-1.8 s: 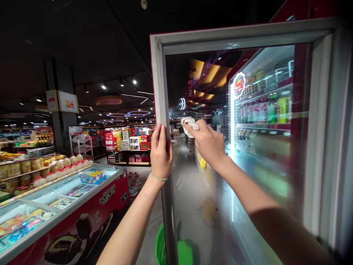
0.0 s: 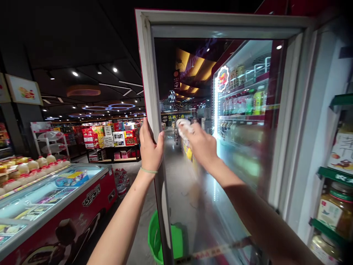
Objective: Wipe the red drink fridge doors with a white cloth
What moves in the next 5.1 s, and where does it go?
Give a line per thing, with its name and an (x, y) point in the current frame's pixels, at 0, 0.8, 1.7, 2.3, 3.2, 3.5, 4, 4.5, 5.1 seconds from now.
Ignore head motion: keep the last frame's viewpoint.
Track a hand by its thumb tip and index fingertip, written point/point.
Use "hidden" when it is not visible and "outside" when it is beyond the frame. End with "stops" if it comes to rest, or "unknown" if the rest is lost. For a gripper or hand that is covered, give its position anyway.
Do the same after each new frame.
white cloth: (184, 127) (194, 139) (210, 141) (226, 141) (251, 133) (258, 130) (269, 134) (281, 138) (276, 143)
red-framed glass fridge door: (218, 155) (213, 157) (214, 155) (214, 149) (217, 139) (226, 138) (238, 135) (236, 136) (230, 139)
left hand: (163, 133)/(146, 116) (170, 143)/(177, 130) (175, 145)/(184, 131) (199, 157)/(211, 148) (204, 160)/(217, 148) (245, 153)/(255, 139) (251, 157)/(266, 144) (248, 162)/(262, 151) (244, 164)/(254, 154)
right hand: (191, 137)/(179, 126) (207, 146)/(194, 132) (221, 150)/(209, 135) (236, 150)/(223, 134) (257, 145)/(244, 130) (262, 143)/(251, 129) (278, 143)/(266, 129) (288, 144)/(279, 132) (281, 149)/(274, 138)

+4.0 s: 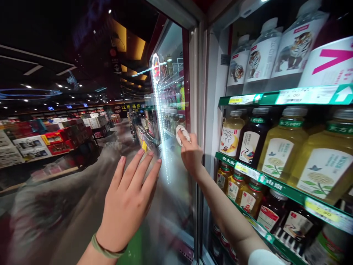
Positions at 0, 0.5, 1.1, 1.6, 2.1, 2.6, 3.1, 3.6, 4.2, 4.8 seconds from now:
white cloth: (182, 135) (192, 136) (190, 140) (193, 142) (185, 142) (191, 137) (176, 141) (179, 136) (171, 143) (163, 147)
right hand: (188, 143)/(181, 130) (196, 142)/(191, 130) (193, 146)/(189, 135) (192, 148)/(189, 138) (188, 149)/(183, 139) (191, 147)/(186, 135) (181, 148)/(175, 138) (182, 147)/(175, 134) (173, 149)/(165, 141) (166, 149)/(158, 145)

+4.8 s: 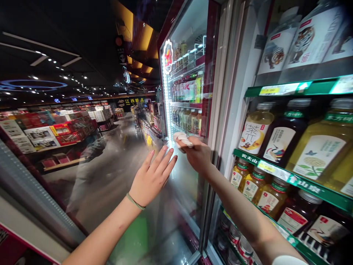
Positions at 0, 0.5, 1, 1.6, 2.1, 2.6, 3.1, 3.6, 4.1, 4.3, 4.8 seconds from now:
white cloth: (181, 141) (187, 136) (190, 142) (196, 143) (210, 140) (205, 147) (205, 145) (194, 149) (197, 146) (186, 149) (190, 148)
red-framed glass fridge door: (148, 147) (150, 148) (150, 146) (153, 147) (152, 145) (153, 147) (155, 146) (155, 148) (157, 147) (157, 148) (155, 150)
right hand: (185, 143)/(176, 138) (193, 145)/(183, 137) (196, 147)/(186, 141) (203, 151)/(194, 140) (212, 150)/(207, 139) (209, 154)/(202, 143) (208, 154)/(200, 145) (200, 154)/(191, 148) (200, 153)/(190, 147) (194, 153)/(184, 148) (193, 152)/(184, 148)

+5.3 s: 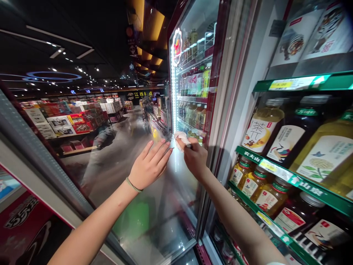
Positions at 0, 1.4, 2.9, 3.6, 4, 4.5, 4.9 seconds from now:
white cloth: (181, 139) (179, 132) (175, 139) (175, 139) (178, 137) (170, 146) (169, 148)
red-framed glass fridge door: (153, 140) (144, 144) (131, 160) (131, 163) (132, 166) (134, 168) (129, 168)
left hand: (167, 160)/(173, 150) (147, 153)/(159, 146) (133, 160)/(139, 153) (127, 169)/(136, 158) (127, 179)/(136, 166) (128, 184)/(137, 172) (122, 182)/(131, 171)
right hand: (188, 146)/(179, 139) (184, 145)/(175, 132) (177, 151)/(169, 133) (177, 152)/(168, 135) (180, 153)/(171, 136) (176, 155)/(166, 141) (173, 158)/(163, 143)

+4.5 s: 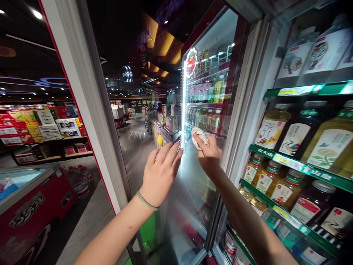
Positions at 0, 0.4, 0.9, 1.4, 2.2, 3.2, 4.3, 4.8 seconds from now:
white cloth: (199, 137) (199, 139) (193, 136) (206, 139) (206, 144) (189, 148) (191, 139) (178, 141)
red-framed glass fridge door: (181, 147) (178, 146) (183, 148) (180, 145) (178, 139) (176, 138) (181, 146) (183, 148)
left hand: (178, 159)/(183, 150) (173, 157)/(180, 149) (169, 158)/(181, 144) (173, 159)/(182, 150) (170, 157)/(180, 149) (170, 154)/(178, 148) (168, 154)/(174, 148) (162, 152)/(170, 145)
right hand: (205, 144)/(195, 133) (202, 147)/(192, 135) (199, 147)/(189, 135) (205, 151)/(197, 138) (210, 150)/(204, 139) (197, 153)/(188, 144) (195, 151)/(185, 140) (185, 148)/(173, 137)

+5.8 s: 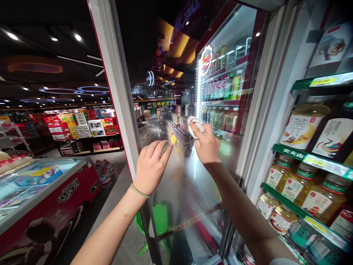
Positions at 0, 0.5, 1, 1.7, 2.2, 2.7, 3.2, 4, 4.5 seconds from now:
white cloth: (195, 127) (191, 141) (188, 148) (189, 143) (181, 151) (184, 136) (186, 129) (173, 143) (173, 152)
left hand: (165, 153)/(173, 145) (162, 158)/(170, 151) (163, 158)/(171, 151) (164, 158)/(170, 153) (161, 159)/(169, 154) (158, 160)/(166, 156) (159, 161)/(167, 156) (154, 164)/(164, 159) (144, 160)/(153, 152)
right hand: (200, 139)/(187, 125) (196, 149)/(184, 138) (197, 153)/(187, 144) (195, 152)/(184, 143) (189, 152)/(177, 143) (190, 147)/(177, 138) (191, 137)/(178, 128) (183, 144)/(169, 139) (181, 152)/(169, 145)

